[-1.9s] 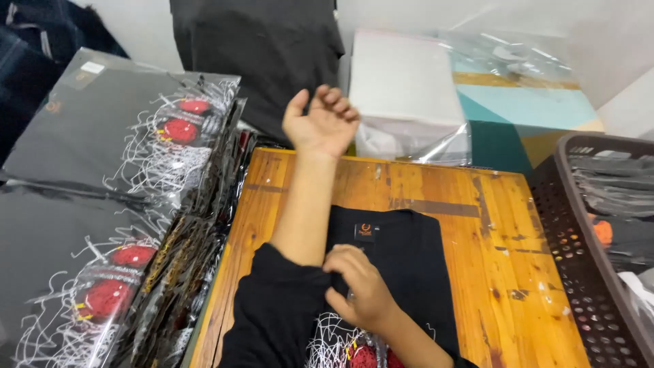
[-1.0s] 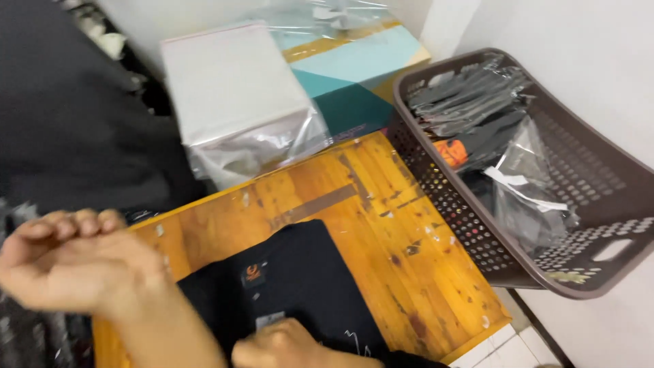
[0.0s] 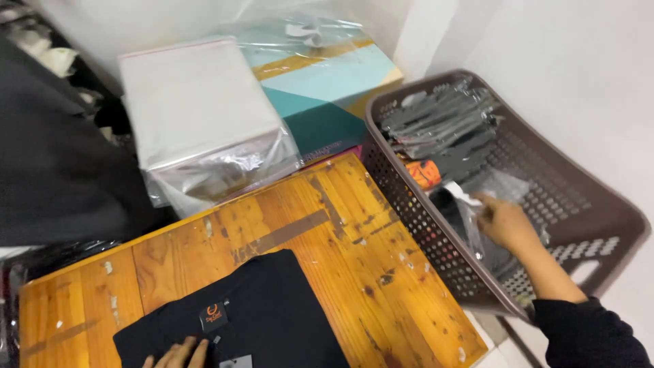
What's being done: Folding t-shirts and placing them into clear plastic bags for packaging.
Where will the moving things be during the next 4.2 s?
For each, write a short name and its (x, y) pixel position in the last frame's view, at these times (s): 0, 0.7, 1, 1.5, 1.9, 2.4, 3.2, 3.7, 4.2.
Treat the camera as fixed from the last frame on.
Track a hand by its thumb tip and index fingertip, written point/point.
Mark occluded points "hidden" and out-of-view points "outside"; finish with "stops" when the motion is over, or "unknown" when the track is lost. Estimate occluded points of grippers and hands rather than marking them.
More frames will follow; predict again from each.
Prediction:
folded black t-shirt with red and white print: (240, 325) (240, 325) (240, 325) (240, 325) (240, 325) outside (303, 359) (294, 360) (294, 360)
clear plastic bag: (493, 215) (516, 223) (525, 213) (357, 247) (106, 358) outside outside outside (105, 358)
left hand: (232, 354)/(217, 332) (516, 243)/(510, 208) (477, 184)/(495, 169) (307, 320)/(334, 298) outside outside outside/(179, 361) outside outside
right hand: (481, 220)/(473, 199) (507, 200)/(506, 203) (518, 221)/(530, 206) (421, 299)/(386, 276) (251, 314)/(207, 315) (226, 358)/(239, 300) (280, 306)/(271, 279) (229, 323)/(223, 309) (206, 349)/(172, 362)

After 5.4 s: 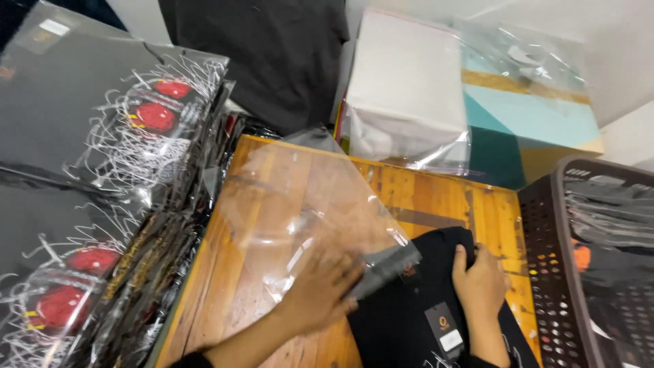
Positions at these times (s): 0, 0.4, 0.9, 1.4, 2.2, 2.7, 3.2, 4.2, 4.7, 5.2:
folded black t-shirt with red and white print: (434, 312) (426, 315) (391, 308) (385, 293) (407, 296) (416, 292) (418, 293) (411, 296) (406, 299) (406, 299)
clear plastic bag: (307, 215) (310, 197) (317, 188) (323, 184) (335, 187) (339, 184) (343, 186) (348, 187) (350, 191) (353, 190)
left hand: (357, 299)/(363, 260) (352, 211)/(356, 186) (366, 229)/(377, 199) (371, 250)/(384, 222) (297, 266)/(299, 255) (308, 248)/(306, 245) (313, 264)/(308, 274) (306, 264)/(301, 275) (313, 274)/(313, 270) (310, 276)/(312, 280)
right hand: (460, 248)/(475, 247) (473, 264)/(474, 257) (375, 249)/(378, 247) (401, 224)/(423, 217) (317, 318)/(334, 293) (346, 294)/(343, 273) (340, 280)/(336, 260) (310, 282)/(309, 247) (440, 205)/(437, 208) (440, 207)/(433, 209)

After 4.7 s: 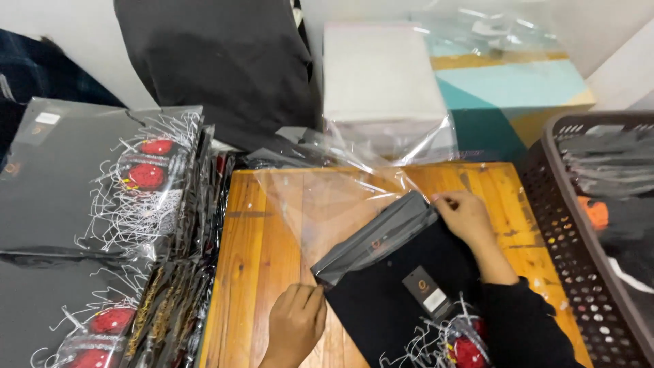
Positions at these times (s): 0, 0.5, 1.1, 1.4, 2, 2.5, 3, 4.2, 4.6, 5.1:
folded black t-shirt with red and white print: (419, 296) (419, 296) (419, 296) (419, 296) (419, 296) (419, 296) (422, 303) (426, 301) (399, 282) (357, 311)
clear plastic bag: (342, 204) (346, 203) (346, 199) (344, 205) (344, 200) (351, 215) (352, 223) (360, 231) (357, 196) (341, 211)
left hand: (322, 293)/(321, 290) (319, 295)/(323, 299) (331, 297)/(331, 299) (334, 307)/(332, 314) (326, 286)/(327, 296) (335, 313)/(341, 319) (349, 308)/(338, 304) (368, 336)/(346, 298) (340, 277)/(328, 252) (270, 261)/(270, 259)
right hand: (434, 197)/(434, 200) (436, 199)/(431, 202) (438, 199)/(433, 199) (442, 204)/(435, 200) (431, 199)/(431, 201) (456, 211)/(450, 214) (458, 239)/(450, 229) (469, 235)/(466, 241) (457, 216)/(454, 220) (435, 247)/(429, 259)

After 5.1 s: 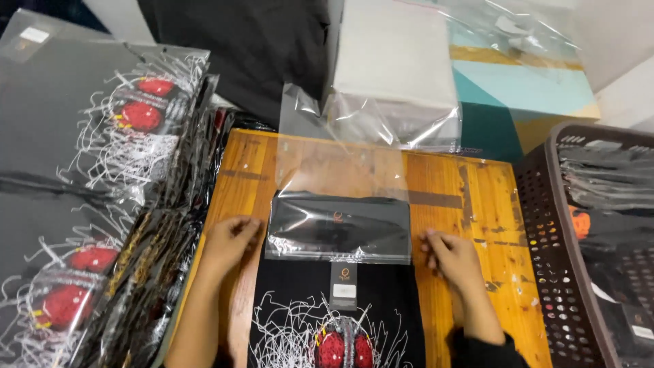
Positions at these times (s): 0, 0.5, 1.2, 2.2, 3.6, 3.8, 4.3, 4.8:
folded black t-shirt with red and white print: (337, 286) (337, 286) (337, 286) (339, 286) (350, 238) (355, 275) (360, 236) (356, 221)
clear plastic bag: (339, 184) (341, 184) (344, 182) (344, 210) (351, 202) (356, 250) (361, 225) (357, 215)
left hand: (261, 223)/(260, 222) (267, 235)/(270, 237) (265, 236)/(267, 243) (260, 262)/(263, 271) (276, 244)/(275, 253) (268, 304)/(266, 315) (278, 282)/(276, 293) (277, 271)/(281, 280)
right hand: (425, 232)/(418, 243) (412, 236)/(407, 241) (411, 243)/(404, 243) (416, 260)/(411, 269) (425, 265)/(422, 266) (433, 316)/(433, 316) (437, 290)/(433, 293) (436, 273)/(432, 283)

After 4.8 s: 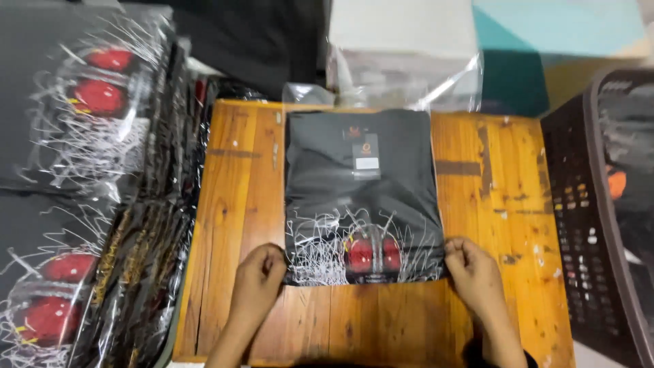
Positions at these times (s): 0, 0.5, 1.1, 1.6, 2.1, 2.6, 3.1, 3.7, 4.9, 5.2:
folded black t-shirt with red and white print: (362, 194) (357, 173) (357, 175) (360, 176) (364, 178) (361, 182) (367, 267) (376, 199) (374, 230) (374, 230)
clear plastic bag: (362, 189) (357, 168) (357, 172) (361, 173) (364, 175) (361, 180) (367, 259) (376, 199) (373, 234) (373, 234)
left hand: (279, 253)/(284, 262) (286, 242)/(276, 236) (410, 250)/(422, 248) (426, 258)/(435, 225) (417, 279)/(432, 251) (278, 212)/(279, 212) unknown
right hand: (450, 244)/(446, 253) (447, 249)/(443, 233) (443, 260)/(442, 250) (451, 256)/(451, 253) (449, 274)/(447, 272) (439, 227)/(430, 231) (457, 281)/(448, 272) (459, 260)/(449, 255) (401, 269)/(437, 231) (408, 197)/(446, 166)

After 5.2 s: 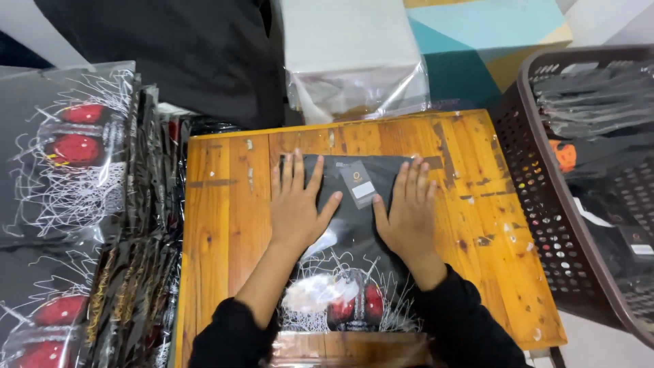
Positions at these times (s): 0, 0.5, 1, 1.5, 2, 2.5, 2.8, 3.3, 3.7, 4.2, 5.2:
folded black t-shirt with red and white print: (353, 240) (353, 240) (353, 240) (353, 240) (354, 241) (359, 243) (358, 187) (353, 207) (354, 211) (384, 242) (371, 238)
clear plastic bag: (353, 245) (353, 245) (353, 245) (353, 245) (355, 247) (359, 249) (359, 196) (354, 218) (354, 217) (387, 246) (374, 240)
left hand: (340, 197)/(319, 161) (338, 192)/(318, 162) (320, 263)/(306, 218) (302, 299)/(284, 260) (269, 332)/(266, 334) (291, 328)/(274, 292) (293, 268)/(270, 235) (272, 314)/(264, 286) (275, 314)/(265, 296) (296, 292)/(289, 277) (331, 196)/(338, 169)
right hand: (377, 201)/(405, 167) (374, 196)/(402, 168) (389, 281)/(405, 234) (404, 315)/(413, 271) (435, 343)/(436, 341) (453, 321)/(451, 306) (453, 256)/(457, 231) (460, 312)/(451, 295) (455, 305)/(446, 304) (514, 260)/(518, 255) (469, 216)/(465, 192)

